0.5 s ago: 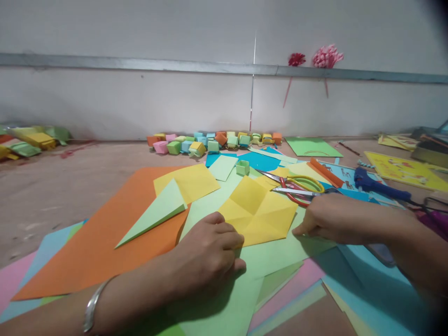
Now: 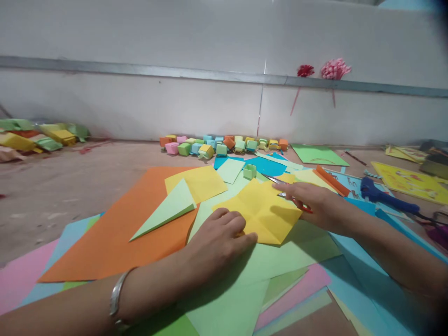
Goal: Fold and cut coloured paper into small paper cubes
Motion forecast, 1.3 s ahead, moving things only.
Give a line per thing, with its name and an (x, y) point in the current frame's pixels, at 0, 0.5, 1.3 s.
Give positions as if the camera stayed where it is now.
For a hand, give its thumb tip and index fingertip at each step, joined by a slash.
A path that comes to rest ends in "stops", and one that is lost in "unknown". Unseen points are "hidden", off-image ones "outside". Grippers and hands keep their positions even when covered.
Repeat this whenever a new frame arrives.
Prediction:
right hand: (295, 207)/(273, 191) (283, 239)/(287, 251) (265, 224)/(276, 228)

